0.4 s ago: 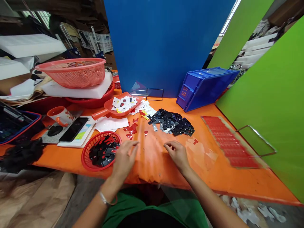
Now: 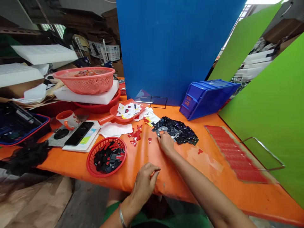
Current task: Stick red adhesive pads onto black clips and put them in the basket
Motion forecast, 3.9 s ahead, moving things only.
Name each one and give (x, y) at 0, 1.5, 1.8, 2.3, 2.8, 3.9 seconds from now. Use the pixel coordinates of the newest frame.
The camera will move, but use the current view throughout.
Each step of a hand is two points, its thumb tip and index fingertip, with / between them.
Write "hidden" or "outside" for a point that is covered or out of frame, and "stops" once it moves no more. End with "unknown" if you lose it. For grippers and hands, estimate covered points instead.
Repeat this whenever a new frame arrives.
black clip: (158, 134) (168, 158) (187, 148) (192, 145) (196, 143) (185, 171)
small red adhesive pad: (200, 151) (200, 151) (200, 151) (200, 151) (202, 151) (190, 172)
left hand: (157, 171)/(162, 170) (171, 154)/(169, 157) (190, 149)/(189, 151) unknown
right hand: (159, 137)/(160, 138) (201, 155)/(198, 155) (205, 151)/(203, 151) (205, 150)/(202, 151) (206, 152)/(204, 151) (191, 171)/(193, 172)

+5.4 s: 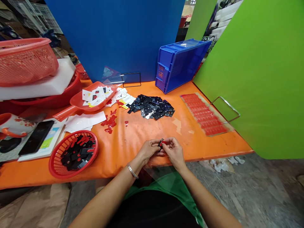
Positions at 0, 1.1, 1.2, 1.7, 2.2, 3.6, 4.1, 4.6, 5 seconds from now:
black clip: (161, 144) (161, 144) (161, 144) (161, 143) (74, 137) hidden hidden hidden hidden
clear plastic backing sheet: (181, 130) (181, 130) (181, 130) (181, 130) (181, 130) (215, 189) hidden hidden hidden
left hand: (163, 148)/(165, 142) (163, 144)/(165, 142) (163, 144)/(165, 142) (164, 144)/(164, 142) (78, 136)/(80, 129) unknown
right hand: (162, 142)/(166, 142) (163, 140)/(165, 141) (163, 139)/(169, 137) (166, 137)/(165, 143) (162, 166)/(164, 149) (206, 187)/(206, 189) unknown

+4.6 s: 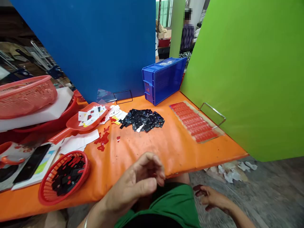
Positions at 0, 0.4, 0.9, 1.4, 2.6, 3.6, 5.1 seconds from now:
pile of black clips: (143, 120) (143, 120) (142, 120) (143, 121) (139, 125) stops
sheet of red adhesive pads: (192, 122) (192, 122) (192, 122) (192, 122) (192, 122) (191, 121) (167, 154)
left hand: (161, 180)/(162, 166) (119, 163)/(121, 159) (118, 164)/(119, 157) (118, 163)/(120, 157) (121, 162)/(121, 157) (122, 162)/(122, 157) (147, 165)/(143, 156)
right hand: (200, 194)/(196, 190) (172, 154)/(170, 153) (132, 116)/(134, 112) (126, 115)/(133, 111) (143, 112)/(143, 111) (186, 135)/(189, 133) (163, 181)/(166, 178)

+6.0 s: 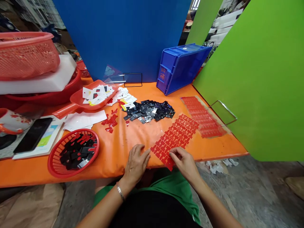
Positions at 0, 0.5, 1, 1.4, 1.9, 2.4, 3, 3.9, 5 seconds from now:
black clip: hidden (151, 120) (149, 121) (138, 136) (135, 144) (134, 147) (132, 149) (150, 143) (148, 142)
left hand: (148, 155)/(150, 150) (146, 156)/(149, 155) (145, 155)/(148, 153) (138, 140)/(141, 139) (138, 144)/(138, 147) (130, 148)/(132, 147) (130, 149)/(131, 147) (150, 144)/(150, 143) (149, 144)/(148, 141)
right hand: (171, 152)/(171, 155) (151, 120)/(151, 122) (152, 122)/(152, 125) (143, 141)/(144, 145) (141, 146)/(141, 149) (141, 149)/(136, 145) (138, 154)/(133, 146) (160, 148)/(159, 149) (161, 150)/(161, 150)

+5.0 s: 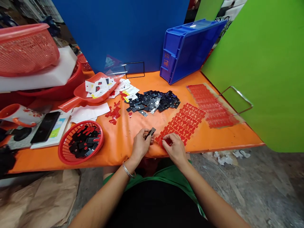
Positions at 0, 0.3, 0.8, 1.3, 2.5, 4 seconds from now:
black clip: (151, 133) (154, 128) (154, 130) (155, 140) stops
small red adhesive pad: hidden hidden (163, 144) (157, 140) (155, 141) (157, 137)
left hand: (152, 134)/(151, 131) (154, 130)/(153, 127) (155, 131)/(155, 129) (155, 143)/(157, 139) stops
right hand: (164, 140)/(164, 141) (163, 141)/(162, 141) (165, 142)/(167, 143) (158, 140)/(161, 139) (157, 140)/(158, 140) (157, 137)/(161, 132)

